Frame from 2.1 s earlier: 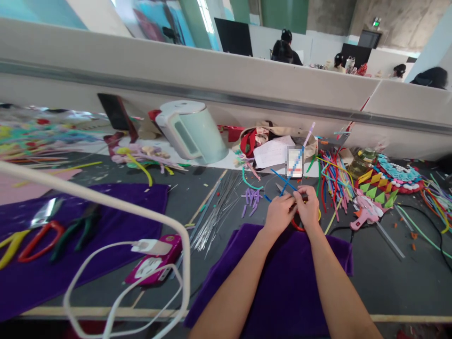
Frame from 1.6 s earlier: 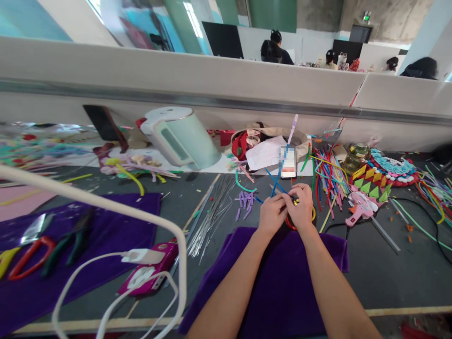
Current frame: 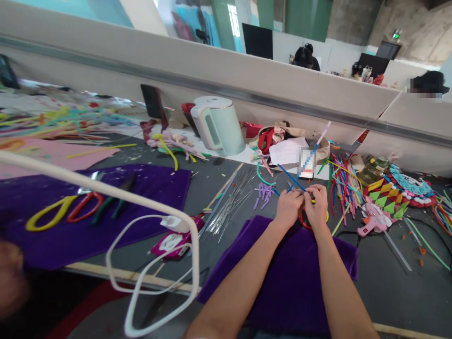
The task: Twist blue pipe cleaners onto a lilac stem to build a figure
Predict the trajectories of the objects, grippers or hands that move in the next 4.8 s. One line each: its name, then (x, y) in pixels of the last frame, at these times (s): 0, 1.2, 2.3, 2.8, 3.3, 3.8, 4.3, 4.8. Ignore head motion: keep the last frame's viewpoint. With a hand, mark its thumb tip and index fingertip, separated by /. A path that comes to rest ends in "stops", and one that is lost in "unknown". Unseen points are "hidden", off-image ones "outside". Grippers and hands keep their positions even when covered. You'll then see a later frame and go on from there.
blue and lilac pipe cleaner figure: (297, 179) (290, 176) (293, 175) (287, 176) (281, 177) (294, 175) (295, 178) (302, 178)
left hand: (305, 199)/(305, 201) (303, 195)/(302, 199) (306, 195)/(307, 195) (305, 194)/(306, 193) (303, 193)/(304, 193) (309, 196)/(310, 197) (308, 198)/(311, 198) (303, 193)/(306, 186)

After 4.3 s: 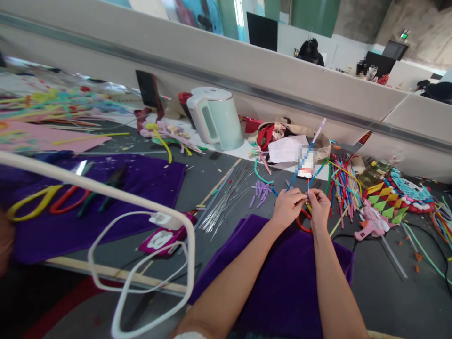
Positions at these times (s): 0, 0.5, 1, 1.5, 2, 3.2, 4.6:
blue and lilac pipe cleaner figure: (295, 179) (301, 179) (301, 185) (304, 183) (307, 179) stops
left hand: (306, 200)/(309, 201) (302, 195)/(305, 188) (297, 187)/(304, 190) (300, 192)/(303, 190) stops
right hand: (312, 192)/(309, 193) (314, 191)/(311, 192) (318, 190)/(318, 188) (319, 193)/(316, 186) (314, 196)/(314, 184) (326, 192)/(323, 194) (323, 191)/(324, 194)

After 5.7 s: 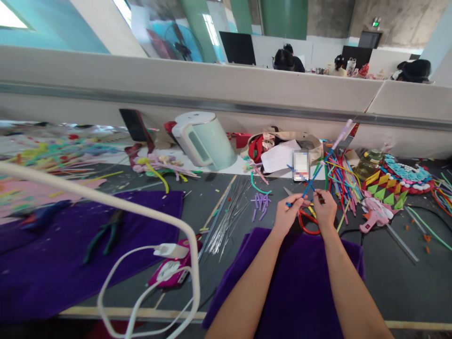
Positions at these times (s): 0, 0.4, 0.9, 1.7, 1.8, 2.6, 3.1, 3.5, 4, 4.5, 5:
blue and lilac pipe cleaner figure: (311, 183) (301, 182) (308, 183) (303, 183) (304, 183) (297, 180) (297, 181) (301, 183) (293, 182) (288, 182) (286, 180)
left hand: (303, 199)/(307, 197) (298, 196)/(300, 195) (301, 198)/(304, 195) (299, 197)/(300, 196) (300, 197)/(301, 196) (296, 195)/(297, 194) (296, 195)/(297, 194) (301, 197)/(303, 192) (305, 200)/(302, 195) (303, 200)/(301, 203) (302, 199)/(300, 201)
right hand: (316, 194)/(314, 192) (313, 195)/(310, 192) (309, 199)/(307, 190) (318, 192)/(321, 193) (321, 191)/(324, 192) (316, 194)/(316, 195) (321, 191)/(322, 194) (317, 192)/(317, 194) (307, 196)/(306, 197) stops

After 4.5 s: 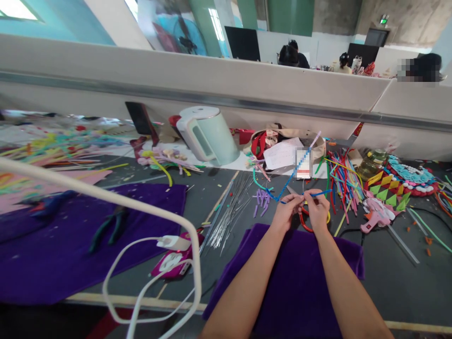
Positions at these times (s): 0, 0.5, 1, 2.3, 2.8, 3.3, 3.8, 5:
blue and lilac pipe cleaner figure: (290, 179) (288, 177) (290, 177) (304, 179) (321, 183) (320, 190) (320, 194) (310, 187)
left hand: (305, 198)/(303, 201) (304, 197)/(302, 199) (304, 197)/(303, 199) (308, 201)/(305, 185) (309, 202)/(317, 194) (308, 199)/(310, 205) (303, 196)/(306, 202) (293, 189)/(293, 191)
right hand: (308, 194)/(306, 195) (308, 193)/(307, 196) (307, 194)/(306, 195) (317, 190)/(315, 191) (319, 191)/(318, 192) (317, 191)/(316, 193) (313, 191)/(312, 192) (311, 192)/(319, 189)

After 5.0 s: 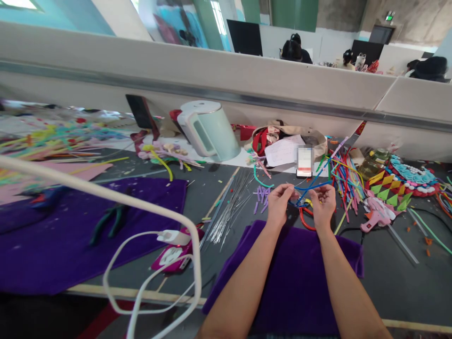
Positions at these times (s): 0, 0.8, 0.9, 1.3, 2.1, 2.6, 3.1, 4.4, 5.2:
blue and lilac pipe cleaner figure: (311, 186) (312, 187) (312, 187) (308, 187) (316, 196) (318, 202) (321, 202) (311, 190) (304, 177)
left hand: (294, 187)/(293, 188) (293, 189)/(291, 191) (293, 189)/(292, 191) (293, 187)/(291, 189) (299, 192)/(297, 192) (303, 195)/(301, 195) (302, 193)/(303, 191) (297, 191)/(298, 185) (299, 190)/(287, 175)
right hand: (312, 191)/(320, 187) (317, 188)/(316, 185) (318, 188)/(316, 185) (321, 187)/(311, 184) (312, 189)/(309, 191) (306, 193)/(304, 191) (311, 191)/(308, 193) (307, 193)/(305, 194) (311, 191)/(310, 195)

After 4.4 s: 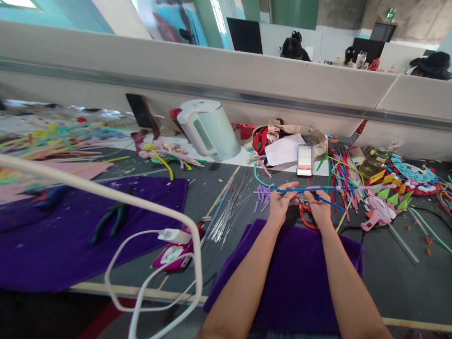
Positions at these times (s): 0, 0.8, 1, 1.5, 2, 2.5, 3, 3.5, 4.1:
blue and lilac pipe cleaner figure: (311, 189) (304, 176) (307, 175) (320, 192) (322, 192) (316, 184) stops
left hand: (297, 190)/(298, 184) (299, 189)/(287, 174) (304, 194)/(305, 182) (303, 193)/(307, 197) (303, 192)/(304, 192) (301, 192)/(301, 196) (305, 195)/(305, 199) (305, 194)/(304, 199) (298, 190)/(299, 193)
right hand: (307, 192)/(305, 193) (311, 190)/(310, 194) (311, 191)/(310, 194) (311, 190)/(310, 191) (307, 192)/(305, 193) (306, 193)/(305, 193) (316, 188)/(319, 187) (313, 189)/(320, 181) (318, 187)/(321, 185)

